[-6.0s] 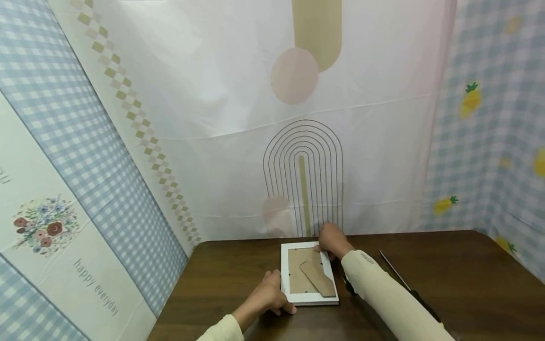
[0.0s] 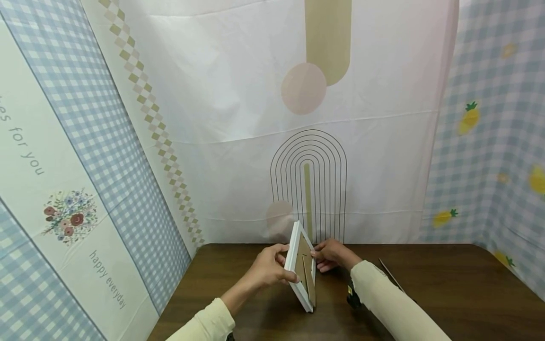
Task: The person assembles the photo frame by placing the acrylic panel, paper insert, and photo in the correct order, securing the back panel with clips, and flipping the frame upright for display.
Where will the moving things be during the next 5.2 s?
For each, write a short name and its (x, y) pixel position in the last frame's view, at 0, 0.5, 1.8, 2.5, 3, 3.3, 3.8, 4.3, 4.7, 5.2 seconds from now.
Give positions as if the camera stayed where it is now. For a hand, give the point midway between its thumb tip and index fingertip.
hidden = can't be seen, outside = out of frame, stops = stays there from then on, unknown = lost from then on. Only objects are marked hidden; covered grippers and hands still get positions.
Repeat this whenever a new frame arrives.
white photo frame: (302, 266) (301, 266) (302, 268) (306, 268) (309, 270) (311, 271) (316, 271) (318, 272) (318, 273) hidden
left hand: (297, 264) (300, 262) (306, 264) (313, 265) (318, 266) (322, 268) (330, 270) (335, 273) (339, 276) unknown
right hand: (313, 253) (312, 253) (317, 228) (307, 219) (310, 223) (314, 225) (321, 227) (323, 228) (326, 231) unknown

